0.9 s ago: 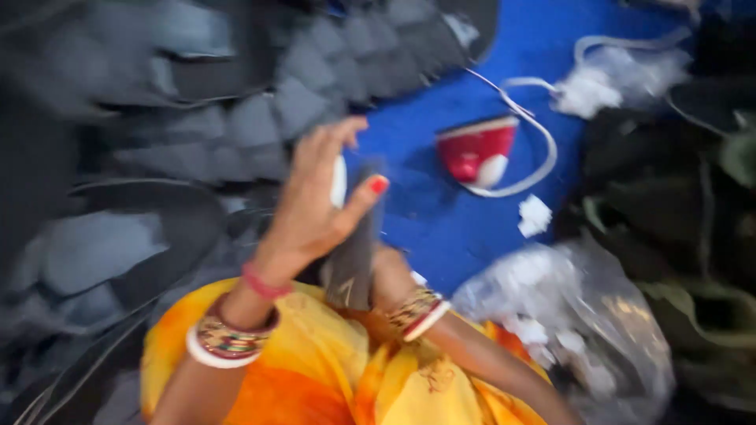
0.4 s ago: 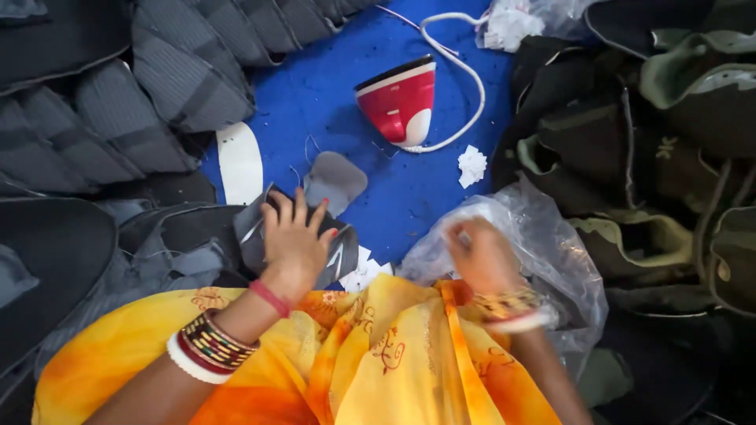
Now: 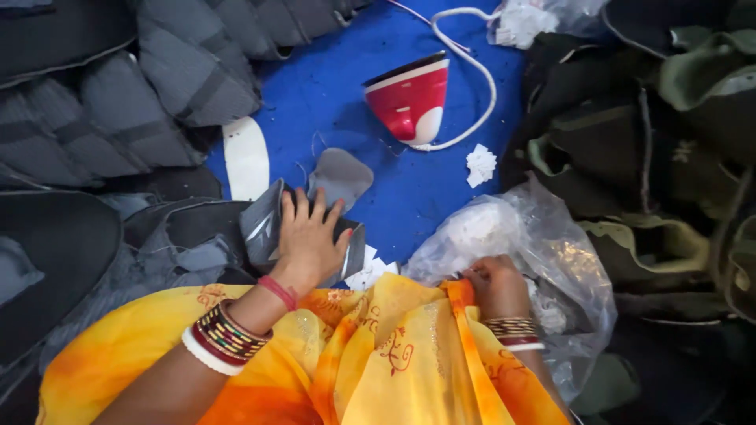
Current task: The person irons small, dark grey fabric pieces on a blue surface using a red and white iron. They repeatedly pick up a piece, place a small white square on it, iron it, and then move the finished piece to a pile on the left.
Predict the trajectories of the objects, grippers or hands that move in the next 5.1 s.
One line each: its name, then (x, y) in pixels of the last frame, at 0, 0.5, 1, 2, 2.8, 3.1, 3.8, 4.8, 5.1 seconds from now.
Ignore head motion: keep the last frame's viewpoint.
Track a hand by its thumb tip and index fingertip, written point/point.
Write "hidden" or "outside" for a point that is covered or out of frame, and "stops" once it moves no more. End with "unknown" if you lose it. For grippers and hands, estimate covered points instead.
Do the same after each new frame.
red and white iron: (409, 102) (409, 102) (409, 102) (409, 102) (366, 163) (352, 148) (335, 166) (381, 123) (386, 133)
small white square label: hidden (459, 248) (351, 174) (339, 171) (340, 170) (341, 170) hidden hidden hidden
left hand: (348, 231)/(337, 196) (344, 224)/(335, 197) (346, 228)/(333, 196) (355, 228)/(335, 176) (358, 224)/(339, 172) (357, 222)/(335, 186) (365, 215)/(336, 209) outside (202, 200)/(200, 190)
right hand: (468, 271)/(474, 268) (468, 242)/(464, 237) (354, 175)/(348, 168) (345, 165)/(345, 158) (351, 155)/(386, 142) (335, 144)/(371, 132) (333, 158)/(365, 143) (403, 132)/(410, 112) (408, 135)/(417, 118)

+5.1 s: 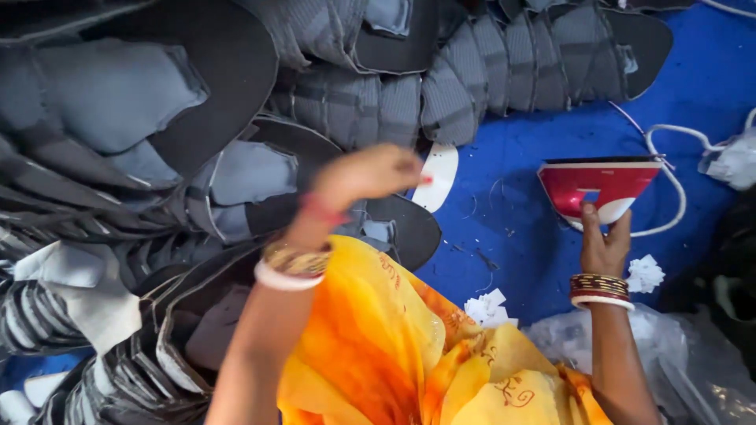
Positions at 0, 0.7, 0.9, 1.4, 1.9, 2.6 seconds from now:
red and white iron: (598, 191) (608, 179) stops
dark grey fabric shoe upper: (387, 233) (401, 210) (498, 135) (472, 162) (423, 249) (469, 232)
left hand: (415, 179)/(412, 172) (393, 178)/(397, 170) (426, 148)/(437, 135) (449, 143)/(446, 129) (506, 189)/(503, 153) (487, 253)/(492, 220)
right hand: (588, 206)/(602, 195) (576, 264)/(585, 259) (493, 262)/(503, 239) (456, 209)/(494, 169) (425, 255)/(425, 216) (540, 303)/(538, 292)

